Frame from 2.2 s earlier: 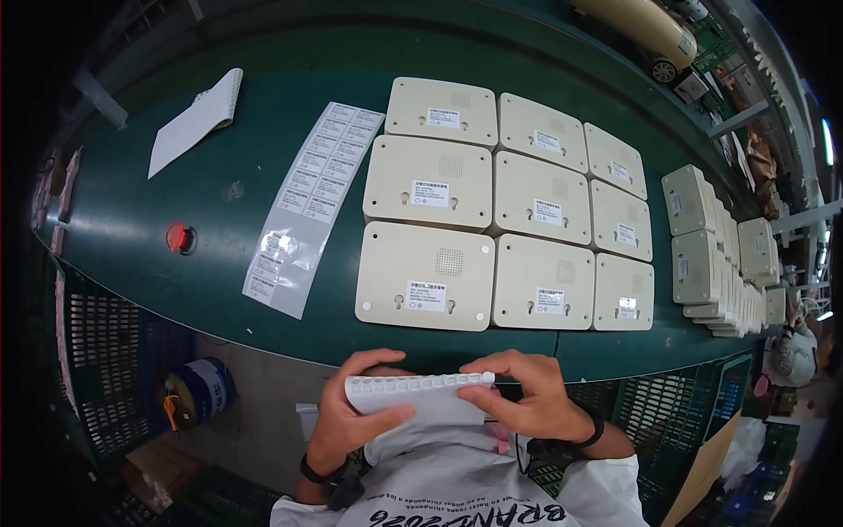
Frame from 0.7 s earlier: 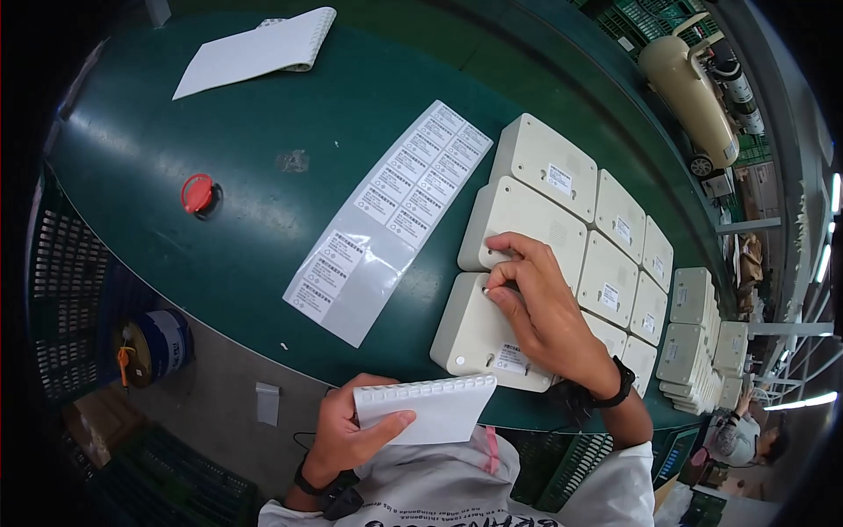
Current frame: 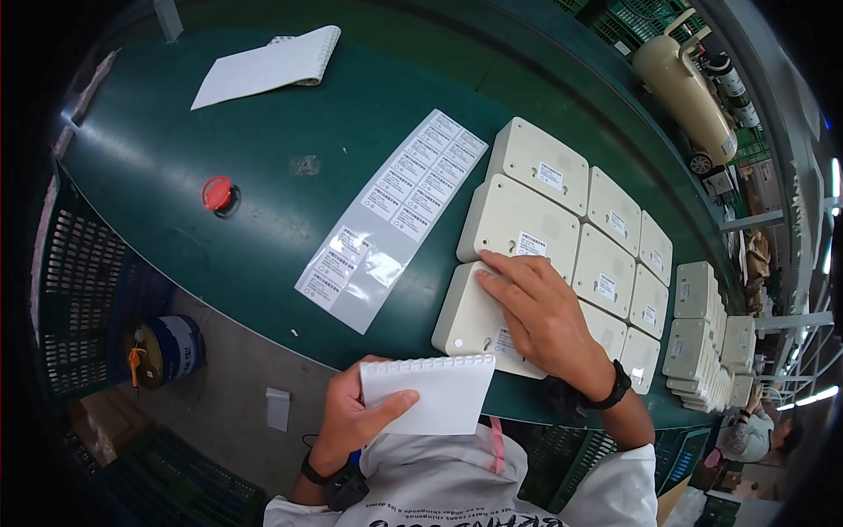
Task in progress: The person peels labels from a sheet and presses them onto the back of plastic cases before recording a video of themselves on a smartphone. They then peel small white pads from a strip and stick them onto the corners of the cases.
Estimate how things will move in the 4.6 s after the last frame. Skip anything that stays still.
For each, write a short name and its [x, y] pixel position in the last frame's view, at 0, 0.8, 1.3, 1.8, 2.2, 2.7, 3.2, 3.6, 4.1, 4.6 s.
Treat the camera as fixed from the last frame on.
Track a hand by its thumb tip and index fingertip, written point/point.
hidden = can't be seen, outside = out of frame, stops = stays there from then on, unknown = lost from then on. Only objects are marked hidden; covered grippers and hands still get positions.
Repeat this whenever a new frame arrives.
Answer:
white sheet of adhesive pads: [429, 394] [490, 440] [485, 456] [479, 444] [460, 410] stops
small round white pad: hidden hidden hidden hidden hidden hidden hidden [512, 220] [500, 185] [500, 185]
left hand: [412, 396]/[403, 375] [460, 433]/[459, 402] [476, 431]/[476, 418] [475, 419]/[474, 409] [434, 387]/[430, 384] [439, 387]/[436, 377] stops
right hand: [511, 301]/[489, 276] [513, 428]/[504, 407] [503, 434]/[506, 424] [501, 414]/[509, 415] [547, 275]/[555, 257] [490, 243]/[494, 230] [501, 259]/[495, 244] [516, 244]/[511, 227] [507, 186]/[506, 184] [516, 207]/[505, 189]

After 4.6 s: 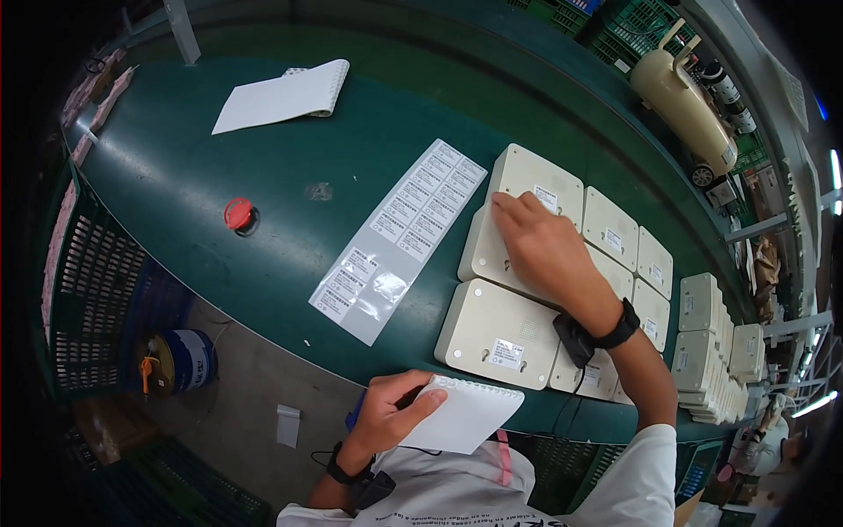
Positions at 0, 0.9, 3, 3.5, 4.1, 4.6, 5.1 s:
white sheet of adhesive pads: [464, 414] [469, 442] [472, 417] [472, 418] [472, 418] [473, 428] [505, 437]
left hand: [440, 396]/[441, 386] [454, 424]/[452, 413] [447, 394]/[443, 394] [447, 395]/[440, 395] [446, 397]/[441, 399] [451, 400]/[449, 402] [522, 433]/[524, 410]
right hand: [513, 227]/[502, 211] [488, 423]/[489, 403] [567, 309]/[568, 293] [573, 244]/[572, 241] [578, 263]/[571, 247] [594, 273]/[580, 249] [539, 438]/[536, 418]

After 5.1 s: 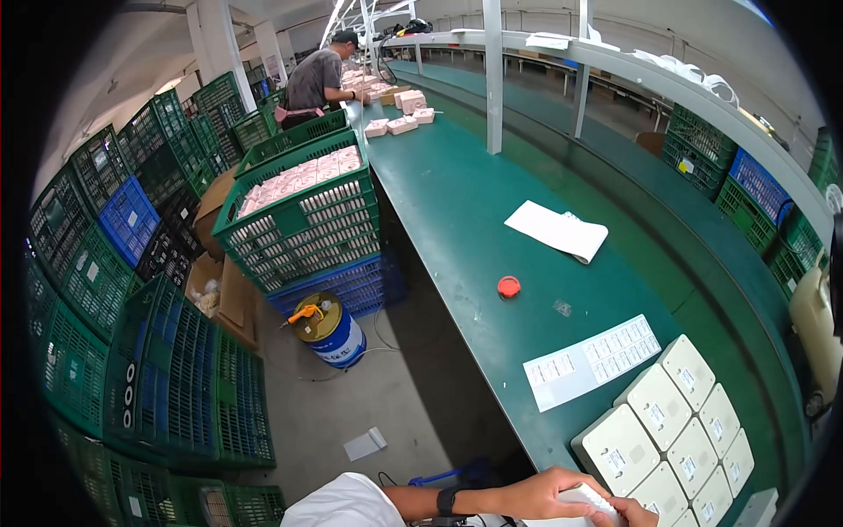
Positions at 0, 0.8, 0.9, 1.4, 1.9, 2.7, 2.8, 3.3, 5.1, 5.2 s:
white sheet of adhesive pads: [582, 506] [569, 526] [568, 524] [708, 513] [702, 500] [702, 505] [703, 499] stops
left hand: [596, 506]/[604, 498] [574, 517]/[585, 502] [555, 498]/[565, 483] [439, 496]/[429, 500] [442, 509]/[433, 506] [454, 484]/[453, 479] [456, 483]/[453, 478] [453, 505]/[455, 499] [539, 503]/[547, 452] [538, 503]/[547, 453]
right hand: [604, 514]/[611, 500] outside/[600, 513] outside/[611, 516] outside outside outside outside outside outside outside

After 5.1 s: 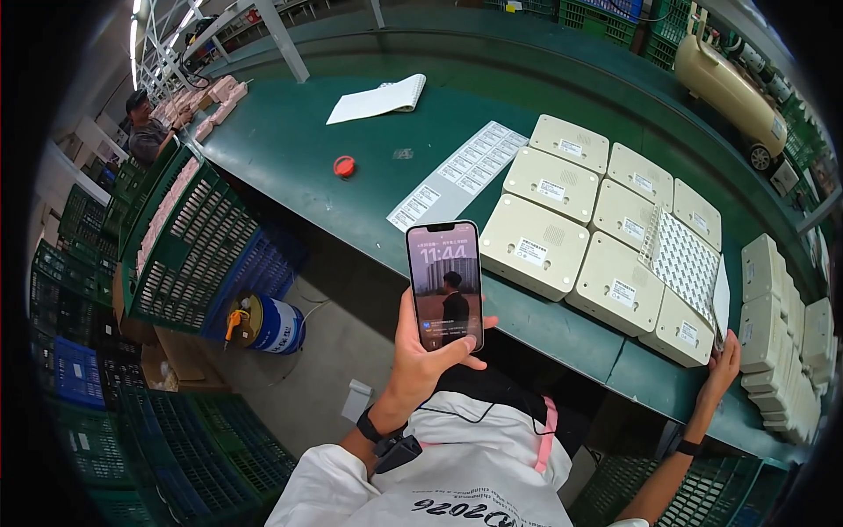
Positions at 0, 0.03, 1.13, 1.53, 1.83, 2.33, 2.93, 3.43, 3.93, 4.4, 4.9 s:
smartphone: [445, 287] [446, 286] [441, 271] [433, 232] [440, 240] [451, 257] [459, 245] [427, 191] [428, 203] [437, 226] [436, 227]
left hand: [472, 338]/[444, 280] [472, 338]/[446, 281] [452, 325]/[442, 260] [444, 288]/[435, 221] [463, 295]/[444, 233] [470, 317]/[452, 250] [472, 313]/[457, 236] [436, 247]/[425, 183] [437, 254]/[424, 193] [444, 276]/[434, 214] [444, 269]/[433, 218]

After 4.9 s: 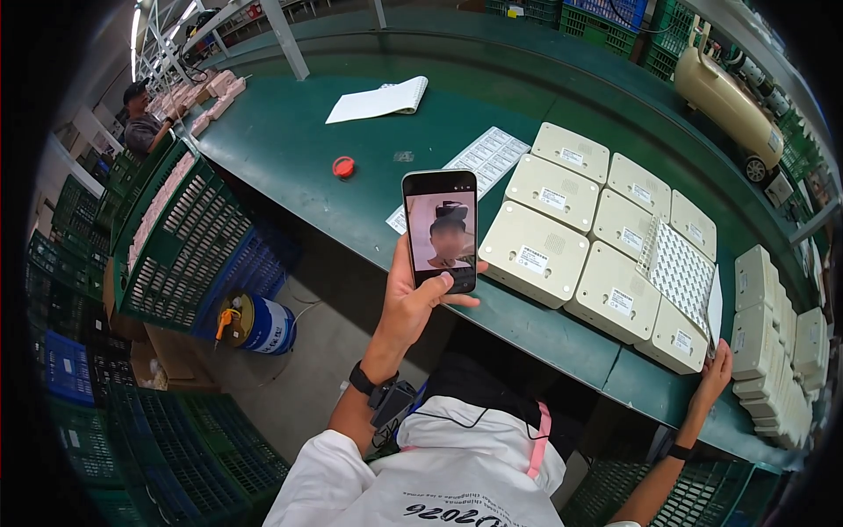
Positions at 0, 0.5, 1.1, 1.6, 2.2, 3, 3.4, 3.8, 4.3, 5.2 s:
smartphone: [441, 233] [408, 225] [373, 219] [431, 200] [275, 203] [176, 256] [174, 255] [204, 216] [309, 118] [609, 197]
left hand: [449, 276]/[438, 224] [416, 265]/[406, 218] [384, 257]/[369, 212] [435, 247]/[426, 191] [290, 238]/[274, 196] [192, 278]/[171, 250] [190, 278]/[170, 250] [220, 245]/[200, 213] [318, 157]/[307, 112] [589, 255]/[603, 187]

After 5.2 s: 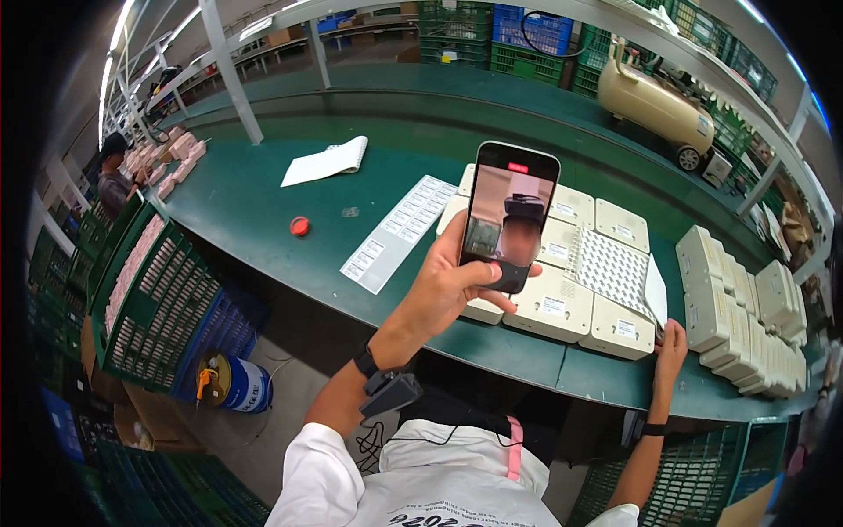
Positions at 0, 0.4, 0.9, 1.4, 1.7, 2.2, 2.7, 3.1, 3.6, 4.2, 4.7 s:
white sheet of adhesive pads: [619, 274] [621, 278] [620, 275] [618, 274] [623, 273] [625, 276] [628, 287] [626, 293] [622, 292] [626, 287] [626, 281]
smartphone: [508, 217] [545, 289] [525, 319] [439, 309] [351, 312] [275, 317] [231, 356] [241, 378] [251, 390] [234, 377] [235, 313]
left hand: [497, 267]/[504, 210] [528, 341]/[540, 279] [514, 363]/[520, 311] [436, 346]/[437, 300] [355, 339]/[349, 301] [281, 341]/[273, 312] [231, 377]/[224, 350] [235, 398]/[235, 371] [237, 406]/[249, 385] [236, 401]/[232, 374] [243, 357]/[238, 311]
right hand: [672, 324]/[667, 321] [670, 325]/[665, 323] [672, 325]/[667, 321] [671, 325]/[666, 321] [675, 325]/[669, 321] [676, 328]/[673, 323] [679, 336]/[676, 331] [680, 339]/[677, 334] [678, 342]/[675, 336] [678, 336]/[676, 330] [681, 332]/[678, 326]

